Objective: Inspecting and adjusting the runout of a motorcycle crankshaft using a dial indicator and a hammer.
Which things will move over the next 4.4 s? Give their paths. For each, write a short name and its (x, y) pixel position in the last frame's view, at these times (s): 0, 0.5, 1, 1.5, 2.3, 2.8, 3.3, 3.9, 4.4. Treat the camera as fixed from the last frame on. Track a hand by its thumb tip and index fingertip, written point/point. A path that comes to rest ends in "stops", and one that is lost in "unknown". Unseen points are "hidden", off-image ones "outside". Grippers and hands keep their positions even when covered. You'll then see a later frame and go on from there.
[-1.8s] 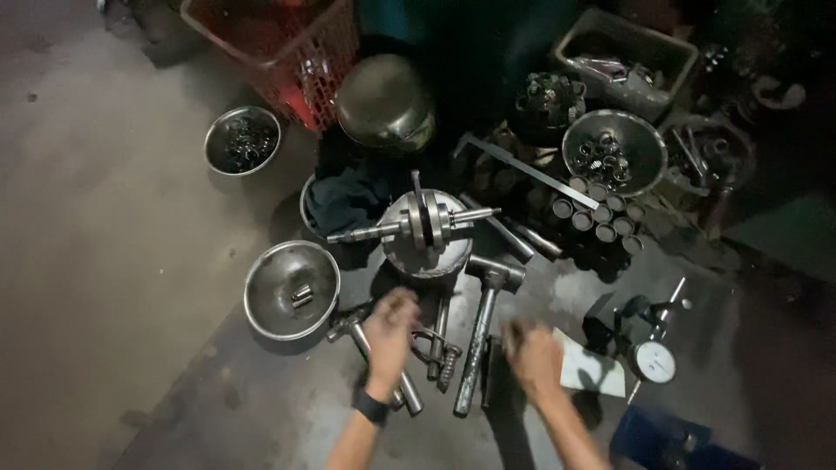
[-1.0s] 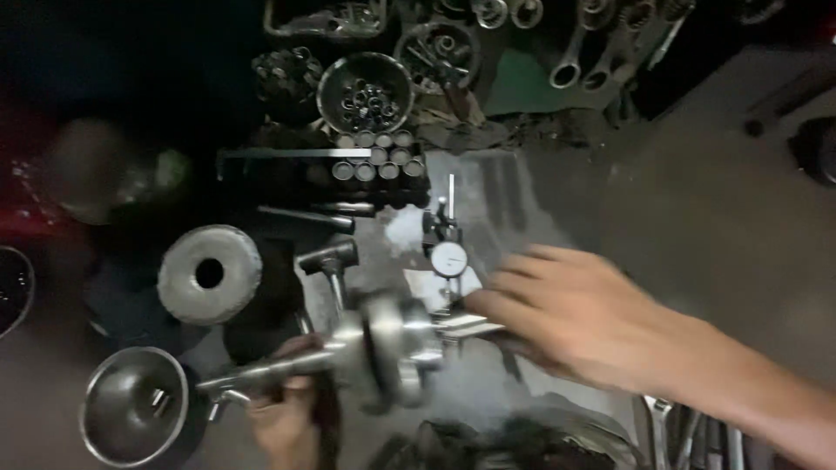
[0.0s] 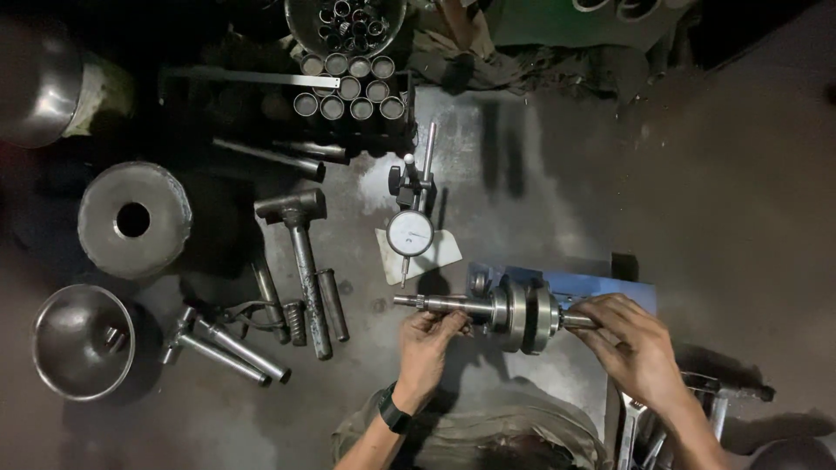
steel motorcycle crankshaft: (525, 313) (525, 313) (525, 307) (529, 306) (528, 307) (528, 308) (523, 306) (519, 326) (503, 378)
left hand: (460, 316)/(465, 315) (460, 313)/(465, 311) (489, 324)/(464, 276) (506, 327)/(480, 278) (500, 328)/(482, 280) (501, 328)/(479, 279) (498, 327)/(475, 279) (447, 303)/(463, 304) (437, 291)/(476, 307)
right hand: (579, 335)/(579, 307) (580, 332)/(579, 301) (615, 307)/(616, 317) (598, 316)/(598, 327) (597, 319)/(598, 320) (597, 323)/(597, 321) (591, 314)/(590, 321) (600, 356)/(603, 344) (600, 353)/(567, 313)

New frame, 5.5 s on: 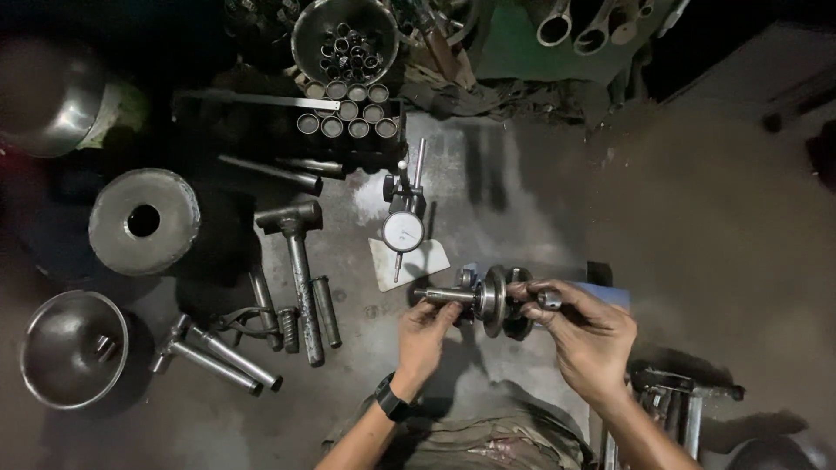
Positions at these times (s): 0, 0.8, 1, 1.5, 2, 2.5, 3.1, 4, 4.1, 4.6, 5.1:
left hand: (456, 308)/(458, 306) (452, 307)/(455, 302) (453, 310)/(447, 284) (466, 316)/(447, 280) (473, 316)/(453, 280) (475, 318)/(457, 280) (455, 325)/(443, 283) (431, 316)/(426, 293) (460, 330)/(454, 307) (479, 325)/(466, 290) (479, 326)/(465, 290)
right hand: (534, 306)/(535, 285) (519, 326)/(519, 298) (576, 344)/(575, 307) (590, 306)/(581, 327) (593, 316)/(588, 328) (595, 321)/(594, 317) (602, 329)/(607, 316) (607, 315)/(602, 333) (603, 319)/(598, 330) (612, 322)/(604, 322) (600, 332)/(601, 324)

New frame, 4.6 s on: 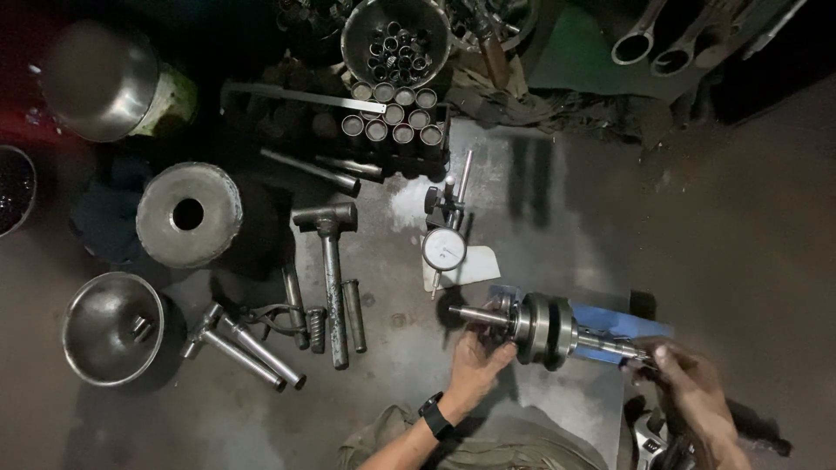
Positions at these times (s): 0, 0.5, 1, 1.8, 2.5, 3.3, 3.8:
steel motorcycle crankshaft: (543, 330) (543, 331) (543, 331) (541, 331) (539, 332) (537, 334) (535, 347)
left hand: (513, 347)/(500, 308) (513, 348)/(499, 308) (513, 348)/(501, 310) (511, 348)/(500, 316) (510, 349)/(499, 313) (472, 354)/(472, 329) (430, 236)/(433, 191)

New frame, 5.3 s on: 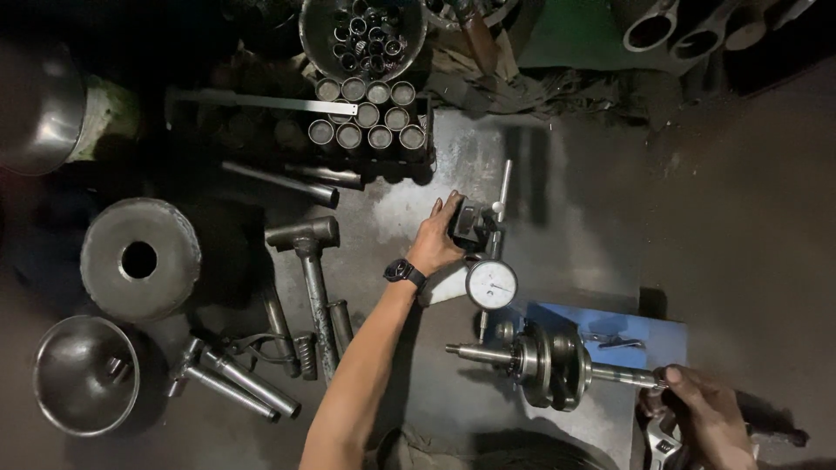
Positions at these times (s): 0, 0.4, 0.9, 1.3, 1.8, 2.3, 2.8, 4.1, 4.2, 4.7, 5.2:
steel motorcycle crankshaft: (553, 366) (551, 364) (550, 364) (549, 365) (552, 367) (551, 367) (551, 367) (540, 410) (538, 404) (664, 400) outside
left hand: (471, 244)/(460, 195) (470, 243)/(460, 195) (468, 243)/(459, 194) (468, 246)/(459, 194) (470, 245)/(461, 195) (467, 242)/(460, 193) (467, 244)/(459, 193) (466, 374)/(521, 368) (512, 375)/(555, 398) (828, 436)/(808, 374) (446, 278)/(471, 259)
right hand: (669, 371)/(661, 390) (661, 379)/(656, 385) (672, 378)/(661, 371) (660, 379)/(655, 377) (669, 381)/(656, 371) (663, 389)/(657, 372) (660, 389)/(658, 375) outside/(659, 468) outside/(586, 452) (735, 433)/(682, 395) outside

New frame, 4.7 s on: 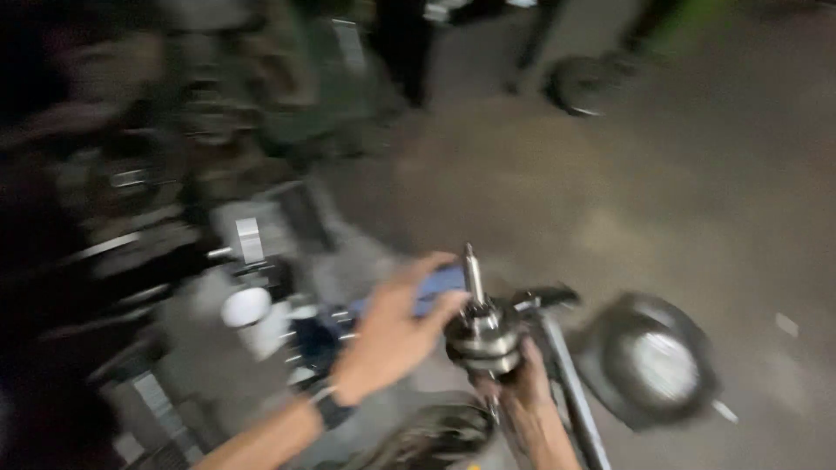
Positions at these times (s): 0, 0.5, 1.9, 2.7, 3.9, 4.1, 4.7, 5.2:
steel motorcycle crankshaft: (483, 339) (754, 342) (370, 374) (369, 370) (396, 370) (396, 371) (400, 375) (381, 371)
left hand: (457, 296)/(448, 267) (308, 343)/(326, 316) (331, 404)/(330, 396) (339, 402)/(337, 393) (357, 399)/(332, 367) (354, 400)/(329, 368) (355, 401)/(338, 370) (349, 407)/(336, 379)
right hand: (529, 334)/(494, 329) (742, 346)/(795, 338) (396, 421)/(360, 320) (388, 416)/(353, 323) (486, 328)/(492, 335) (485, 338)/(494, 337) (490, 327)/(501, 344) (471, 347)/(473, 326)

